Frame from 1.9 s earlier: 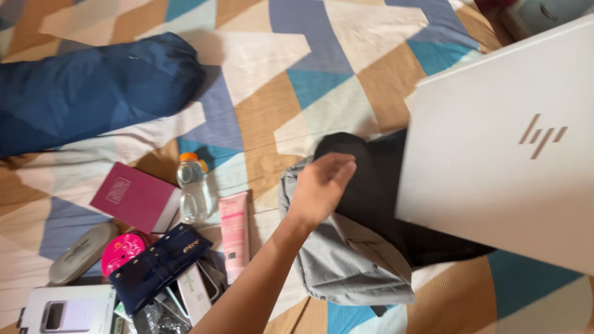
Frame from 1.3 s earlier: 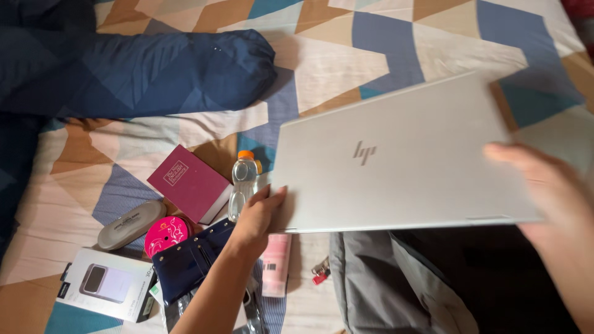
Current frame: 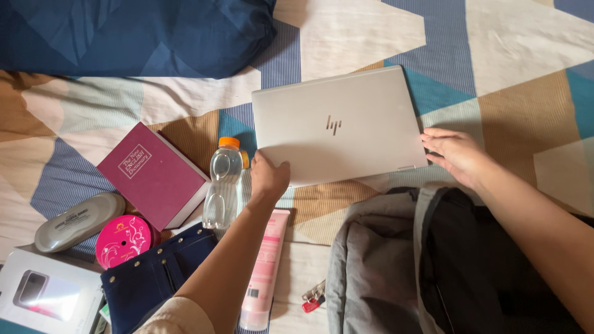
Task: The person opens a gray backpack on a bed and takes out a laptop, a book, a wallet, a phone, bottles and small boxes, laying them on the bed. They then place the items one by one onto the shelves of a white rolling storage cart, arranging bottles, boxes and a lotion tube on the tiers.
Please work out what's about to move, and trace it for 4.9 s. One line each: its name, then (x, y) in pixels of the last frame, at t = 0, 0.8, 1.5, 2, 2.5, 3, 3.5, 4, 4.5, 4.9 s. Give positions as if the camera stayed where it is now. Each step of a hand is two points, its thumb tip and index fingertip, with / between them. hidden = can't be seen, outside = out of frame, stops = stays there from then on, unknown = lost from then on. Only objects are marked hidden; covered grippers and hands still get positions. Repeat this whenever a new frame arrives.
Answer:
silver HP laptop: (336, 126) (333, 97) stops
gray backpack: (441, 264) (458, 272) (471, 263) (438, 257) (402, 197) (490, 272) (494, 263) (474, 274) (439, 295) (432, 304)
left hand: (286, 162)/(264, 153) (507, 290)/(415, 252) outside outside outside outside outside outside/(474, 322) (411, 326)/(433, 326) outside
right hand: (430, 138)/(424, 131) (516, 259)/(502, 248) (462, 308)/(437, 303) (385, 265)/(390, 241) (410, 261)/(421, 218) (407, 293)/(411, 260) outside outside outside outside

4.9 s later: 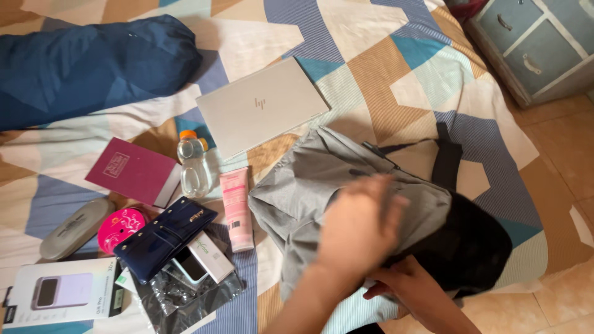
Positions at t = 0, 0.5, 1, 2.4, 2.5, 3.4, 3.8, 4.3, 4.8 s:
gray backpack: (376, 218) (349, 229) (382, 226) (402, 214) (404, 215) (441, 184) (426, 186) (450, 176) (452, 172)
pink stapler: hidden hidden hidden hidden hidden hidden (404, 140) (382, 159) (365, 160)
left hand: (396, 205)/(382, 181) (410, 275)/(417, 232) (464, 260)/(446, 221) (463, 252)/(443, 248) (466, 248)/(451, 249) (432, 314)/(422, 281) (370, 256)/(330, 220) (366, 196)/(326, 170) (381, 176)/(349, 146)
right hand: (389, 267)/(379, 271) (412, 290)/(414, 302) (424, 219)/(407, 213) (419, 190)/(413, 187) (409, 174)/(403, 171) (388, 62)/(390, 63) (370, 78)/(372, 77) (371, 169)/(353, 160) (370, 181)/(338, 182)

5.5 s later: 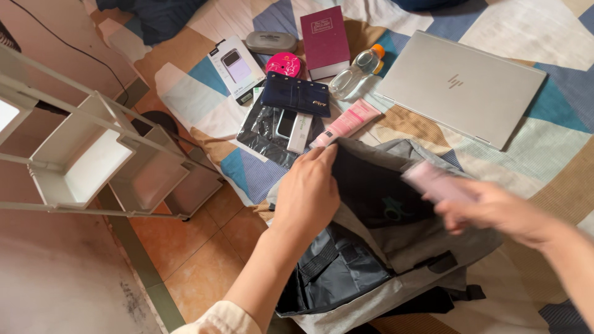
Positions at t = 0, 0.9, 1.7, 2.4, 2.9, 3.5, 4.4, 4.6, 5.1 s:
gray backpack: (382, 237) (403, 231) (398, 232) (388, 236) (398, 241) (388, 237) (363, 223) (362, 222) (372, 222)
pink stapler: (440, 186) (531, 213) (517, 223) stops
blue and green scissors: (394, 209) (394, 209) (394, 209) hidden hidden (405, 214) (546, 209) (538, 251) (548, 271)
square perfume bottle with black cap: hidden hidden hidden hidden hidden hidden (529, 216) (525, 260) (544, 228)
left hand: (327, 180)/(331, 145) (326, 178)/(330, 148) (326, 179)/(329, 149) (333, 192)/(338, 159) (357, 204)/(365, 170) (370, 190)/(378, 182) (340, 173)/(351, 159) (342, 172)/(352, 160) (351, 171)/(361, 161)
right hand: (441, 205)/(437, 195) (508, 226)/(546, 221) (424, 197)/(428, 195) (386, 217)/(406, 194) (416, 218)/(419, 209) (417, 226)/(415, 210) (535, 221)/(542, 209) (532, 250)/(539, 246) (530, 264)/(545, 272)

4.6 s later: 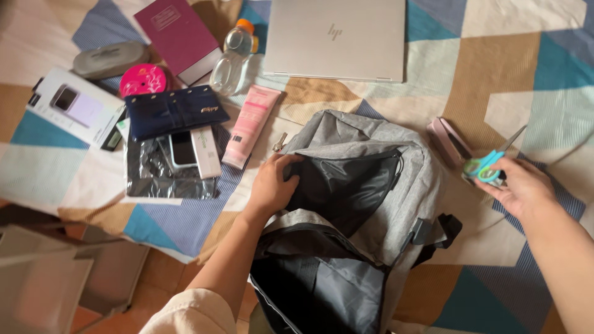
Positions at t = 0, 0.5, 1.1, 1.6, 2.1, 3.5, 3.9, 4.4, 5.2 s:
gray backpack: (345, 223) (354, 216) (361, 197) (363, 193) (364, 194) (347, 206) (347, 206) (346, 207) (349, 199)
blue and green scissors: (492, 161) (490, 166) (467, 85) (436, 80) (417, 89) stops
square perfume bottle with black cap: (484, 173) (482, 135) (479, 93) (474, 92) (469, 90) (434, 98) stops
square perfume bottle with black cap: hidden hidden hidden hidden hidden hidden hidden (346, 163) (413, 94)
left hand: (296, 179)/(300, 159) (303, 172)/(308, 156) (311, 167)/(315, 154) (313, 165)/(316, 154) (314, 165)/(318, 153) (319, 146)/(312, 141) (317, 139)/(312, 132) (314, 144)/(310, 134) (317, 145)/(311, 137)
right hand: (493, 164)/(494, 157) (483, 172)/(496, 173) (475, 105)/(480, 95) (440, 97)/(446, 82) (476, 116)/(476, 90) (341, 174)/(354, 159) (349, 175)/(354, 153) (381, 179)/(373, 164) (434, 105)/(436, 95)

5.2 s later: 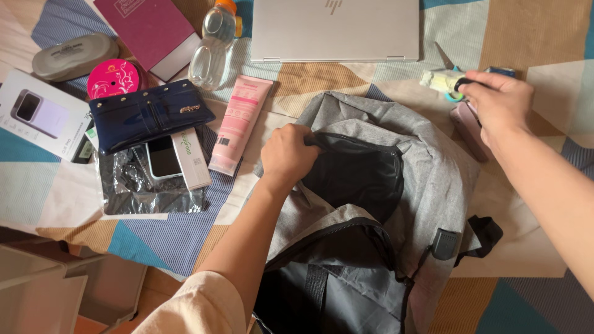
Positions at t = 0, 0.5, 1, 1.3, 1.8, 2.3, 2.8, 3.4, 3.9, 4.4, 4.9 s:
gray backpack: (362, 213) (359, 214) (352, 216) (354, 217) (349, 221) (351, 219) (349, 218) (345, 220) (336, 224) (318, 235) (328, 273)
square perfume bottle with black cap: (444, 82) (435, 89) (428, 92) stops
black charger with cable: hidden hidden hidden hidden hidden (440, 96) (424, 83) (416, 98) stops
left hand: (320, 150)/(312, 139) (317, 150)/(311, 140) (314, 151)/(311, 138) (312, 149)/(309, 135) (310, 151)/(304, 137) (318, 158)/(308, 145) (319, 158)/(307, 147) (320, 167)/(307, 146) (296, 158)/(297, 140) (259, 199)/(255, 176) (279, 247)/(284, 201)
right hand: (462, 90)/(465, 77) (444, 112)/(447, 94) (425, 106)/(416, 105) (355, 196)/(336, 172) (383, 216)/(368, 202) (527, 82)/(513, 88) (474, 77)/(469, 81) (420, 146)/(415, 145) (318, 165)/(321, 150) (294, 253)/(274, 246) (356, 246)/(350, 213)

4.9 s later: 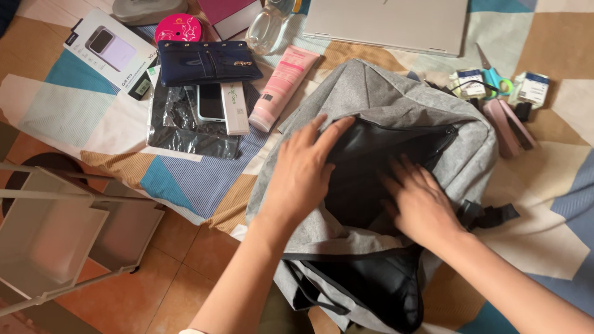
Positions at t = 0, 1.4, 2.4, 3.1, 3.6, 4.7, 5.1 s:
gray backpack: (371, 190) (378, 195) (371, 197) (375, 203) (396, 218) (569, 239) (585, 211)
left hand: (328, 168)/(349, 117) (278, 213)/(263, 215) (297, 248)/(284, 255) (302, 246)/(283, 243) (335, 290)/(319, 273) (435, 211)/(419, 181) (478, 169)/(456, 147)
right hand: (384, 204)/(384, 173) (418, 232)/(455, 225) (332, 165)/(344, 129) (438, 226)/(475, 204) (472, 278)/(487, 243) (554, 158)/(553, 151) (525, 135)/(554, 118)

